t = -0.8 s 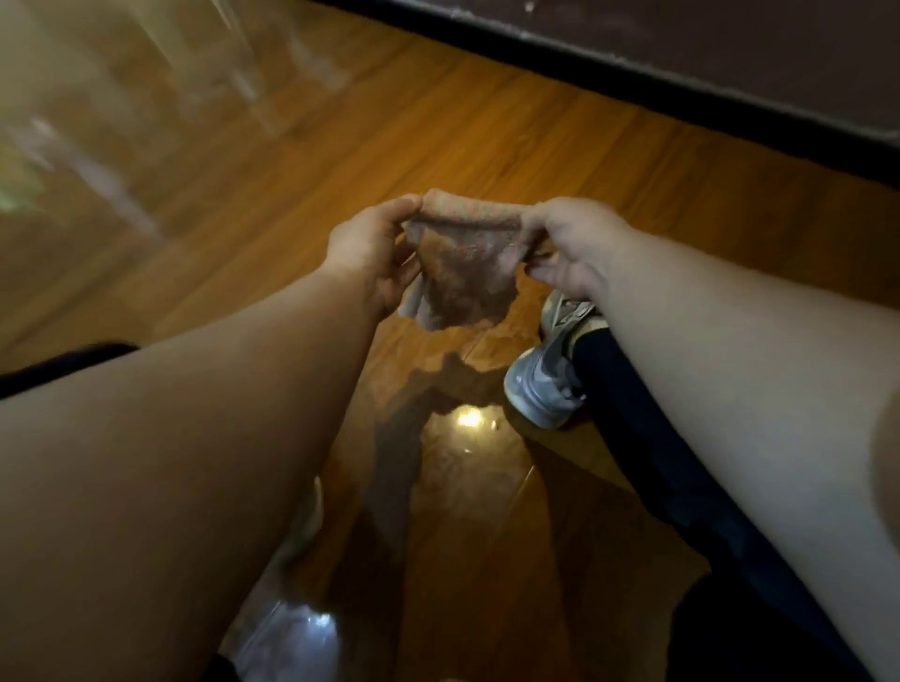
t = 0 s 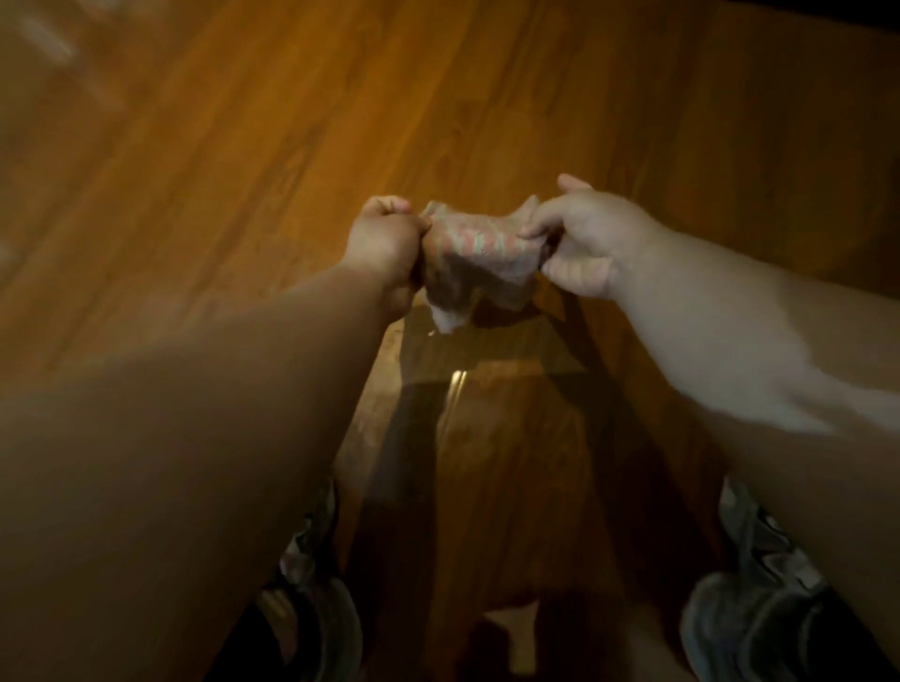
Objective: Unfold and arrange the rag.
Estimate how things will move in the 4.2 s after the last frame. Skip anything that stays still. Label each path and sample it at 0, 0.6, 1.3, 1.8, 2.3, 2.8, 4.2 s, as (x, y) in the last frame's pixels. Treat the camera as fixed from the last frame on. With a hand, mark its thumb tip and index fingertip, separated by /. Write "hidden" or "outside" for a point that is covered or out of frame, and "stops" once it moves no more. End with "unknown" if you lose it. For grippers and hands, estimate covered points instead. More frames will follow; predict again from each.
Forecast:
pink striped rag: (480, 262) (607, 429) (751, 650) (722, 515) (681, 475) (706, 461) hidden
left hand: (420, 234)/(416, 212) (631, 395)/(607, 333) outside/(748, 598) (620, 493)/(650, 484) (581, 404)/(588, 417) (707, 377)/(740, 387) outside/(887, 393)
right hand: (517, 242)/(547, 186) (655, 433)/(642, 419) (840, 578)/(814, 560) (877, 492)/(842, 465) (828, 460)/(825, 434) (720, 534)/(712, 519) unknown

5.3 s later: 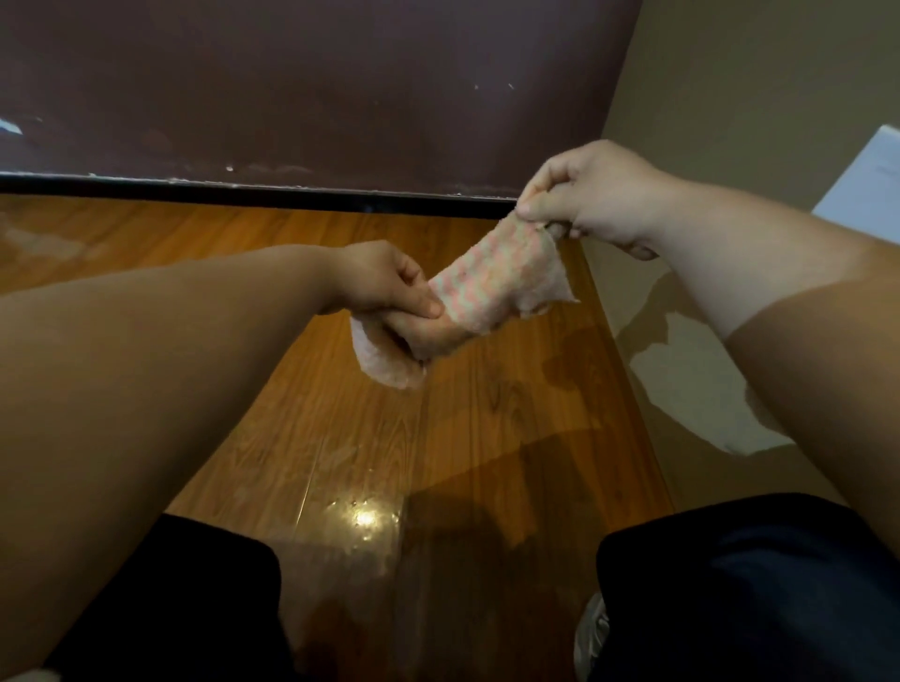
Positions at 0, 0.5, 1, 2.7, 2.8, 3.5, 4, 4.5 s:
pink striped rag: (468, 298) (456, 300) (461, 307) (428, 390) (430, 416) (350, 410) (306, 406) (364, 375)
left hand: (443, 310)/(431, 310) (386, 304)/(360, 314) (432, 243)/(461, 244) (408, 359)/(403, 350) (407, 394)/(402, 383) unknown
right hand: (513, 210)/(518, 215) (547, 225)/(557, 237) (450, 245)/(453, 243) (465, 355)/(466, 356) (456, 385)/(458, 384) (457, 423)/(455, 405) (467, 422)/(472, 399) (487, 425)/(497, 405)

